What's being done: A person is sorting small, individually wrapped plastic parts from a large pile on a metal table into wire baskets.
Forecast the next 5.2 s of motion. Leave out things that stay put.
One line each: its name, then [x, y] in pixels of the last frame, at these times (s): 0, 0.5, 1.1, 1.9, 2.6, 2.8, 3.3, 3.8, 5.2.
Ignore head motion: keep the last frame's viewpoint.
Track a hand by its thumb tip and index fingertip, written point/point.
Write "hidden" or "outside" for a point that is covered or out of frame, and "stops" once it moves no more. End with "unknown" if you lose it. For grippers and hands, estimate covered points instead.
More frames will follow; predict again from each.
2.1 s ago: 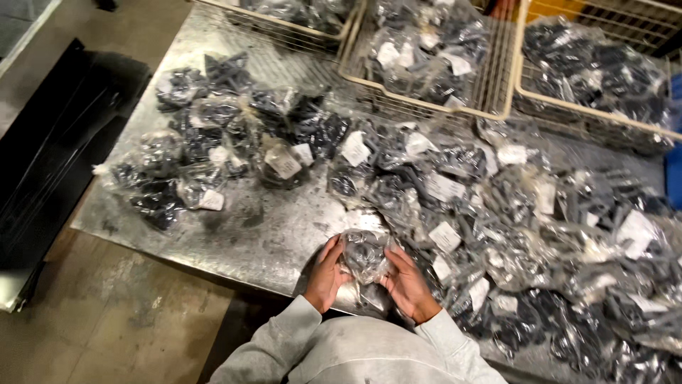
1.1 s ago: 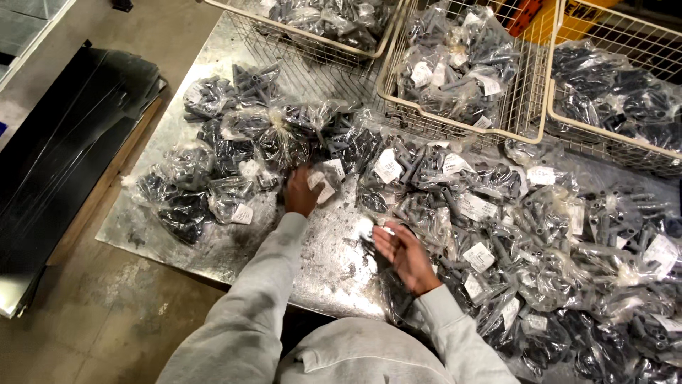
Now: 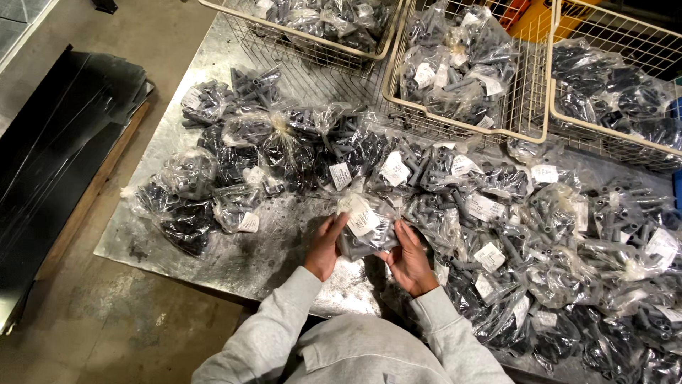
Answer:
labeled bag of gray fittings: [365, 226] [345, 166] [322, 8] stops
large knotted bag of black fittings: [289, 151] [289, 151] [285, 150] [384, 217] [661, 121] [661, 109] [661, 109] [661, 109] hidden
clear bag of gray fittings: hidden hidden hidden hidden hidden hidden [497, 236] [502, 241] [407, 276]
left hand: [347, 212]/[349, 222] [327, 156]/[329, 153] [297, 192]/[302, 167] [358, 219]/[354, 184] [584, 87]/[574, 68] [543, 145]/[528, 141] [452, 261]/[455, 245] [498, 255]/[519, 238] [389, 255]/[387, 262]
right hand: [395, 223]/[390, 215] [368, 153]/[363, 166] [360, 200]/[349, 196] [434, 238]/[412, 217] outside [634, 166]/[637, 154] [483, 299]/[477, 288] [501, 293]/[503, 283] [432, 276]/[421, 269]

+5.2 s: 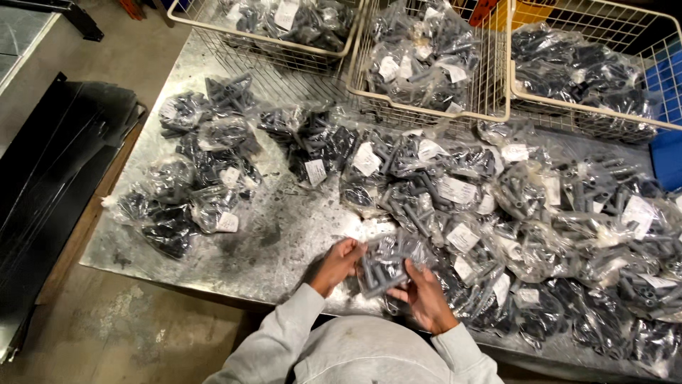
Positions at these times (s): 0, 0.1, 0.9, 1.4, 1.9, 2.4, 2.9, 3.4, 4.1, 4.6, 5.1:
labeled bag of black fittings: [324, 153] [324, 153] [331, 153] [316, 184] [370, 264] [453, 287] hidden hidden hidden hidden hidden
clear bag of gray tube connectors: [472, 162] [472, 162] [472, 162] [472, 162] [472, 162] [472, 162] [472, 162] [469, 157] [471, 207] [422, 214] [347, 236]
left hand: [366, 243]/[365, 250] [360, 243]/[361, 249] [319, 167]/[300, 159] [298, 188]/[306, 184] [325, 220]/[337, 222] [428, 251]/[446, 258] [525, 90]/[523, 82] [462, 166]/[462, 151] [431, 177]/[433, 182] [393, 205]/[391, 190] [328, 230]/[329, 223]
right hand: [409, 260]/[400, 255] [402, 255]/[397, 253] [378, 219]/[373, 213] [357, 239]/[349, 237] [417, 239]/[390, 232] [518, 284]/[496, 267] outside [487, 254]/[475, 243] [481, 225]/[491, 218] [440, 215]/[448, 216] [362, 239]/[371, 229]

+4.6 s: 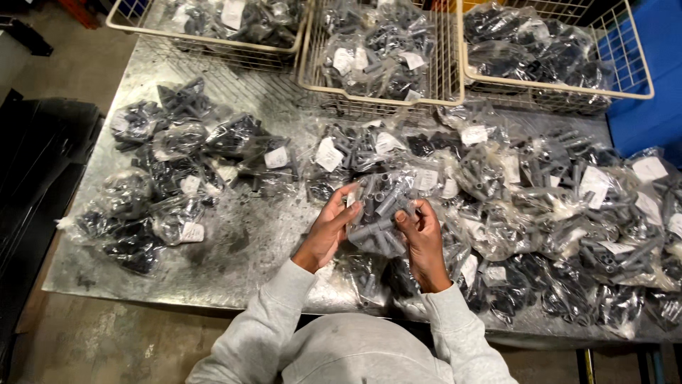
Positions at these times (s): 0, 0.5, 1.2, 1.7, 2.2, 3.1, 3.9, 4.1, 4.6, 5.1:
clear bag of gray tube connectors: [382, 213] [314, 241] [286, 22] [286, 22] hidden hidden hidden hidden hidden hidden
loose labeled bag of gray T-connectors: [272, 166] [272, 166] [272, 166] [273, 172] [282, 190] [282, 215] [293, 249] [292, 254] [261, 272] [260, 277]
left hand: [355, 205]/[354, 191] [298, 235]/[299, 228] [248, 41]/[254, 17] [273, 166]/[273, 159] [265, 171]/[269, 161] [270, 227]/[259, 189] [286, 266]/[281, 251] [282, 274]/[281, 272] [250, 275]/[251, 281] [247, 270]/[253, 274]
right hand: [401, 211]/[410, 211] [331, 242]/[340, 231] [384, 34]/[378, 38] [333, 188]/[326, 191] [304, 228]/[315, 216] [325, 226]/[346, 208] [323, 255]/[328, 228] [327, 227]/[328, 210] [294, 227]/[287, 219] [287, 240]/[276, 229]

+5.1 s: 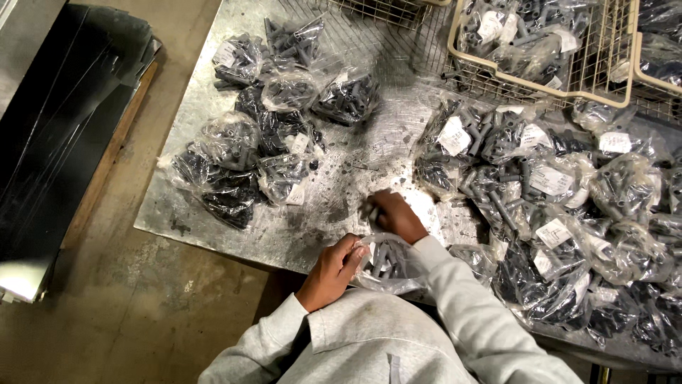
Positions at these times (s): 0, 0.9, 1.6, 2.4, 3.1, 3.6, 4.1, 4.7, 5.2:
loose labeled bag of gray T-connectors: [388, 265] [390, 256] [392, 260] [402, 243] [414, 221] [394, 241] [477, 174] hidden hidden
clear bag of dark gray fittings: [346, 98] [346, 98] [346, 98] [346, 98] [346, 98] [346, 98] [346, 98] [414, 161] [608, 138]
left hand: [360, 249]/[363, 254] [365, 232]/[369, 233] [402, 255]/[393, 248] [406, 228]/[409, 213] [402, 186]/[414, 188] [381, 183]/[389, 197] [410, 164]/[417, 135] [404, 178]/[397, 160] [320, 180]/[307, 157]
right hand: [381, 218]/[370, 204] [422, 290]/[404, 238] [403, 260]/[402, 256] [417, 239]/[406, 230] [428, 237]/[419, 226] [422, 245]/[412, 240] [483, 187]/[506, 165] [445, 206]/[452, 189] [617, 170]/[620, 158]

